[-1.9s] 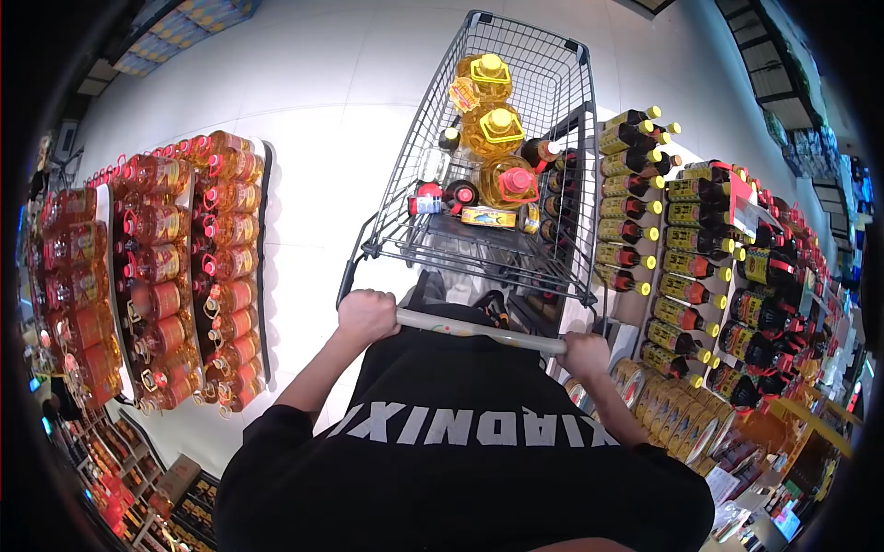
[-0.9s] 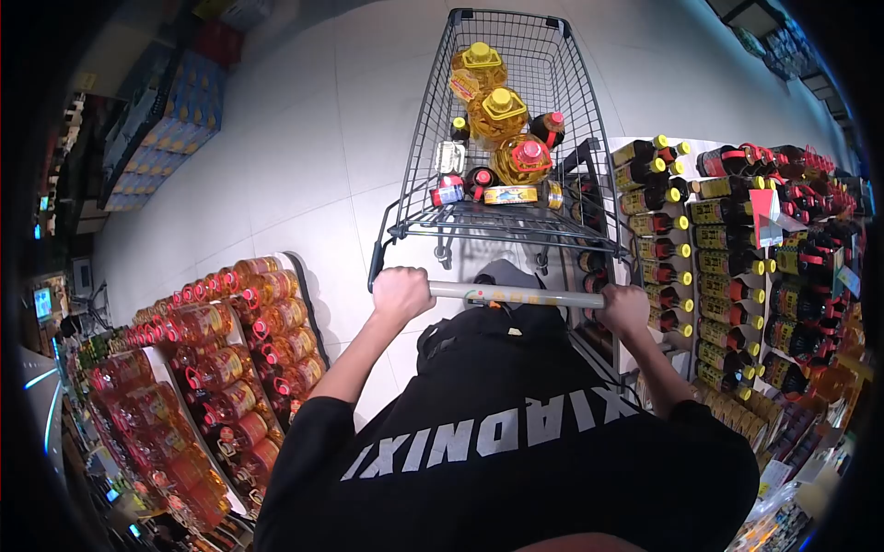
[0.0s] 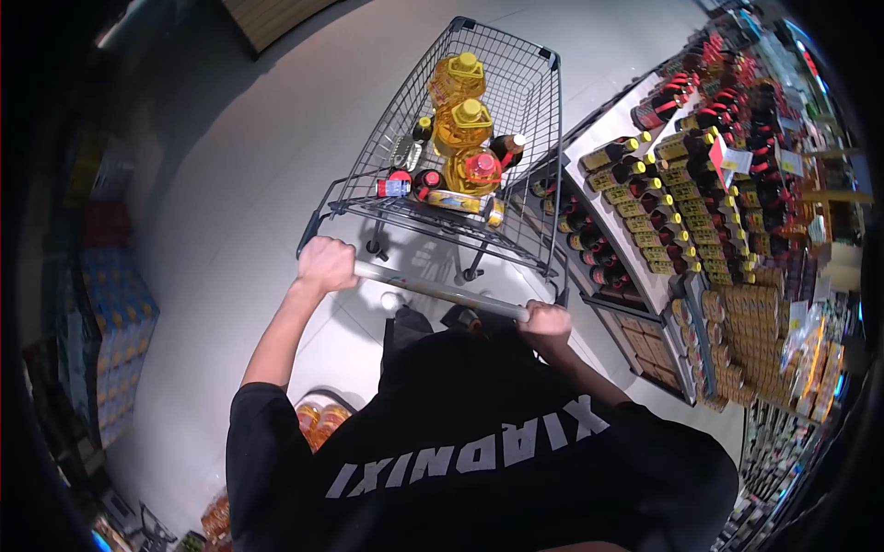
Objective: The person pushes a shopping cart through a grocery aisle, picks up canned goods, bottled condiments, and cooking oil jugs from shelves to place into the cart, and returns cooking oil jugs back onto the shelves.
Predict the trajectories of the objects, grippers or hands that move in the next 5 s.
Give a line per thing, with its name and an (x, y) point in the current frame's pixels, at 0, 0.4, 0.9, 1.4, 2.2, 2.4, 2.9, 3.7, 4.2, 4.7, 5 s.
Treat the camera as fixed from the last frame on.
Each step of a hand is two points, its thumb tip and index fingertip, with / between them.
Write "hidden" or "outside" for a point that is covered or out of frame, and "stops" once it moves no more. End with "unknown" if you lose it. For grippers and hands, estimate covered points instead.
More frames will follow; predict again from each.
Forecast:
wire shopping cart: (463, 166) (445, 133) (464, 93) (480, 62) (540, 15) (546, 13) (575, 13) (557, 38) stops
soy sauce bottle with red and green label: (507, 152) (507, 152) (507, 152) (507, 152) (507, 152) (507, 152) (507, 152) (559, 106) (595, 78) (626, 57) (643, 67)
left hand: (344, 272)/(339, 265) (303, 197)/(302, 189) (322, 126)/(322, 121) (341, 67)/(341, 67) outside outside outside (586, 68)/(581, 68) (630, 41)/(626, 38) outside outside/(723, 12)
right hand: (520, 317)/(531, 318) (455, 283)/(472, 285) (453, 215)/(464, 221) (460, 160)/(474, 171) (543, 77)/(555, 82) (555, 72)/(564, 75) (589, 41)/(598, 51) (587, 56)/(595, 63) (636, 30)/(642, 42) (691, 70)/(670, 60) (669, 60)/(646, 30)

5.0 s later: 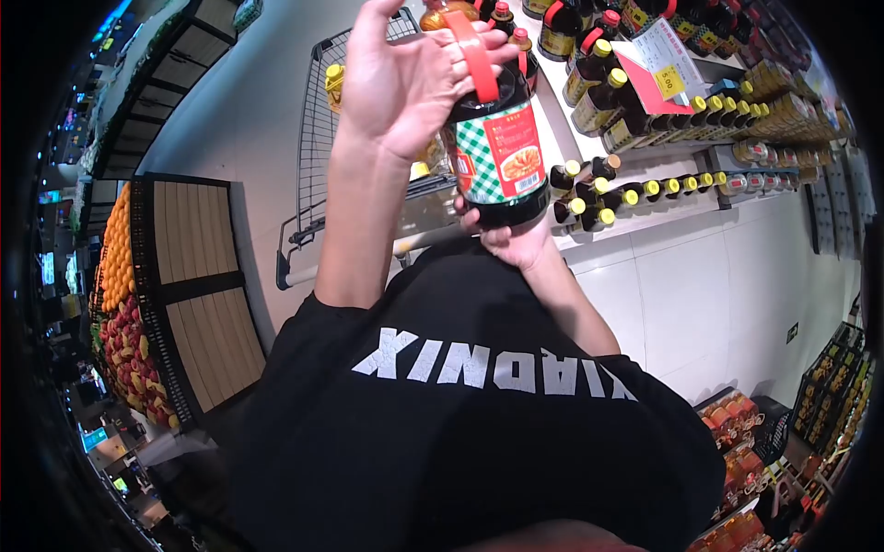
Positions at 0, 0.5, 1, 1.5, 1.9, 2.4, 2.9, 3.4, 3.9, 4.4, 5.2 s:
soy sauce bottle with red and green label: (495, 138) (519, 105) (536, 114) (529, 127) (535, 109) (537, 98) stops
soy sauce bottle with yellow label: (393, 191) (393, 191) (393, 191) (393, 191) (393, 191) (393, 191) (386, 182) (375, 173) (376, 132) (507, 138) (525, 150)
left hand: outside (526, 41)/(542, 73) (541, 91)/(532, 124) (535, 95)/(527, 123) (546, 72)/(539, 107) (421, 142)/(418, 147) (388, 180)/(389, 185) (369, 170)/(372, 177) (282, 118)/(296, 128) (474, 63)/(512, 88) (527, 119)/(531, 145)
right hand: (529, 167)/(463, 179) (571, 155)/(506, 158) (571, 114)/(541, 98) (559, 121)/(533, 115) (567, 92)/(541, 89) (534, 102)/(521, 113) (356, 171)/(362, 160) (343, 160)/(355, 156) (433, 141)/(454, 128) (551, 177)/(496, 169) (551, 138)/(525, 137)

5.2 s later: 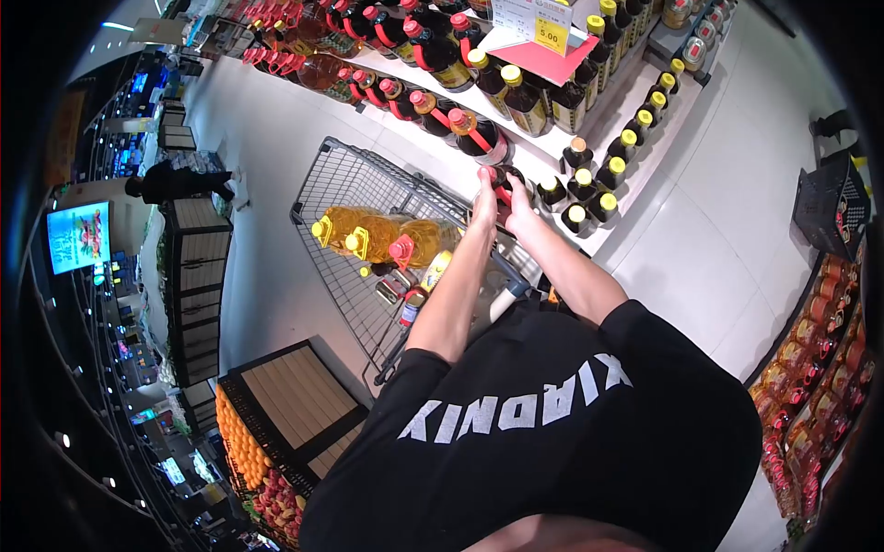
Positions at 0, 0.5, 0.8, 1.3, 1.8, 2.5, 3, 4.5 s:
wire shopping cart: (394, 255) (394, 255) (394, 255) (385, 263) (355, 240) (309, 192) (291, 162) (251, 121)
soy sauce bottle with yellow label: (503, 190) (512, 159) (506, 165) (506, 165) (506, 165) (506, 165) hidden hidden
left hand: (480, 168)/(504, 182) (486, 172)/(493, 172) (421, 371)/(397, 350) (403, 402)/(401, 405) (367, 372)/(366, 372) (305, 295)/(305, 297) (272, 244)/(273, 247) (217, 169)/(216, 171)
right hand: (512, 168)/(492, 184) (531, 155)/(515, 163) (471, 263)/(475, 266) (466, 305)/(482, 297) (417, 262)/(436, 252) (349, 193)/(359, 177) (304, 147)/(311, 136) (248, 105)/(248, 101)

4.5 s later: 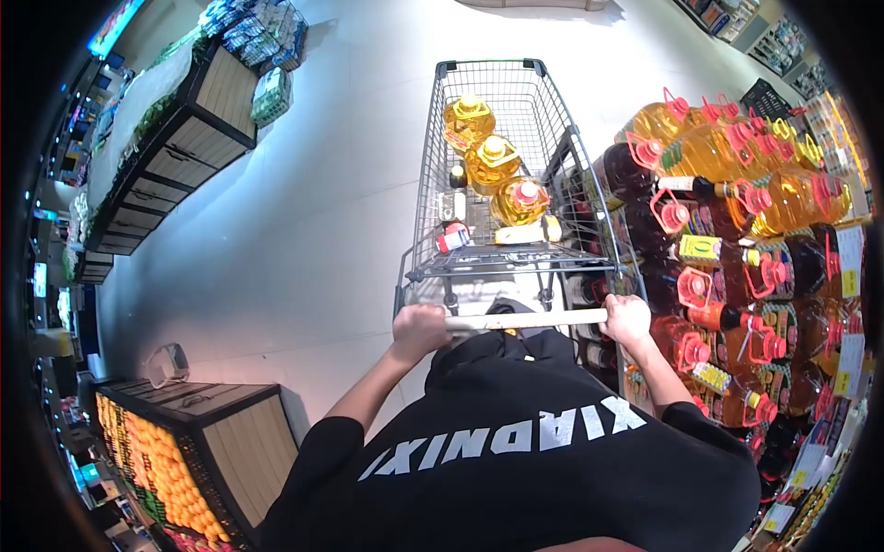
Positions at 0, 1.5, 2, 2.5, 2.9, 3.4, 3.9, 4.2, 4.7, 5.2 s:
wire shopping cart: (500, 200) (470, 81) (509, 60) (543, 47) (563, 38) (568, 50) stops
cooking oil jug with red cap: (519, 203) (519, 203) (519, 203) (519, 203) (519, 203) (519, 203) (519, 203) (578, 51) (595, 23) (621, 22)
left hand: (442, 326)/(434, 324) (355, 72)/(359, 73) (403, 29)/(406, 30) (450, 10)/(452, 11) outside outside (564, 56)/(564, 59) (587, 46)/(580, 51) outside outside
right hand: (604, 317)/(612, 309) (402, 126)/(416, 136) (431, 70)/(438, 83) (472, 44)/(486, 54) (502, 25)/(512, 41) (561, 26)/(561, 37) (573, 63)/(577, 66) (575, 67)/(573, 76) (596, 67)/(588, 60) (619, 60)/(612, 50)

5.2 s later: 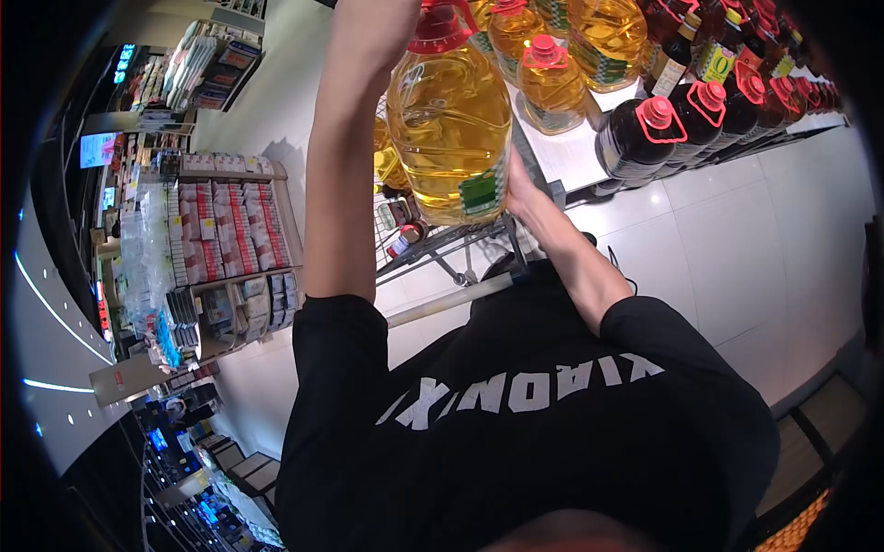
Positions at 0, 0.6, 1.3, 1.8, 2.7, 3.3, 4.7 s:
wire shopping cart: (435, 235) (435, 235) (435, 235) (435, 235) (335, 186) (311, 118) (300, 27)
cooking oil jug with red cap: (450, 124) (547, 132) (578, 153) (572, 146) (572, 146) (572, 146) hidden
left hand: outside/(435, 5) (578, 64)/(539, 81) (603, 122)/(579, 126) (450, 219)/(439, 196) (370, 289)/(360, 285) (340, 195)/(334, 191) (291, 70)/(291, 71)
right hand: (502, 131)/(466, 138) (595, 168)/(559, 162) (592, 179)/(579, 161) (579, 185)/(566, 199) (449, 228)/(477, 238) (404, 124)/(426, 131) (351, 9)/(360, 12)

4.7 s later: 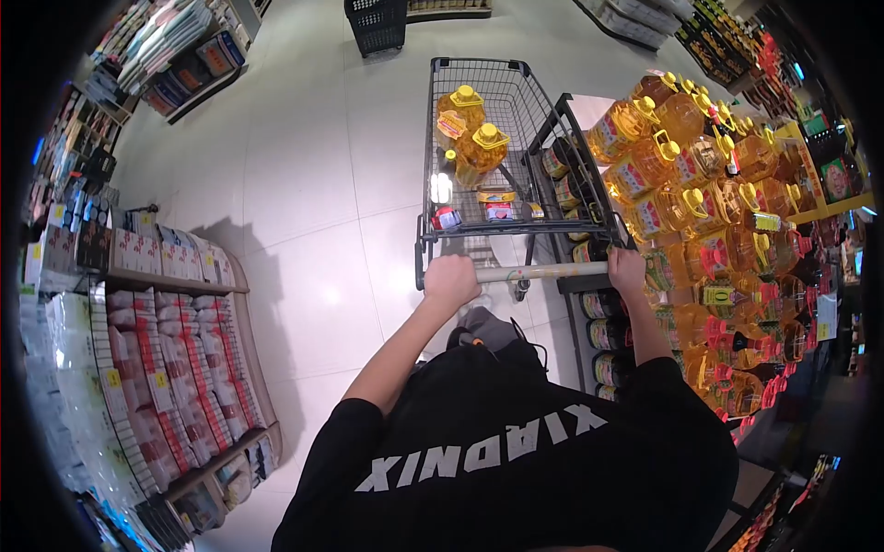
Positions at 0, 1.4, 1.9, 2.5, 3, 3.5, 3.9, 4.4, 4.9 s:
wire shopping cart: (500, 179) (434, 81) (470, 71) (504, 54) (528, 41) (545, 37) (550, 57) stops
cooking oil jug with yellow cap: (482, 149) (482, 149) (482, 149) (482, 149) (482, 149) (482, 149) (482, 149) (566, 38) (562, 28)
left hand: (469, 284)/(460, 280) (322, 63)/(325, 63) (362, 47)/(364, 48) (414, 19)/(415, 19) (456, 6)/(456, 6) outside (547, 13)/(554, 15) (562, 44)/(560, 46) (590, 3)/(583, 3)
right hand: (613, 248)/(616, 260) (374, 98)/(379, 120) (429, 80)/(429, 100) (476, 49)/(473, 63) (506, 34)/(502, 43) (525, 24)/(524, 33) (561, 38)/(563, 45) (561, 40)/(564, 42) (567, 66)/(553, 72)

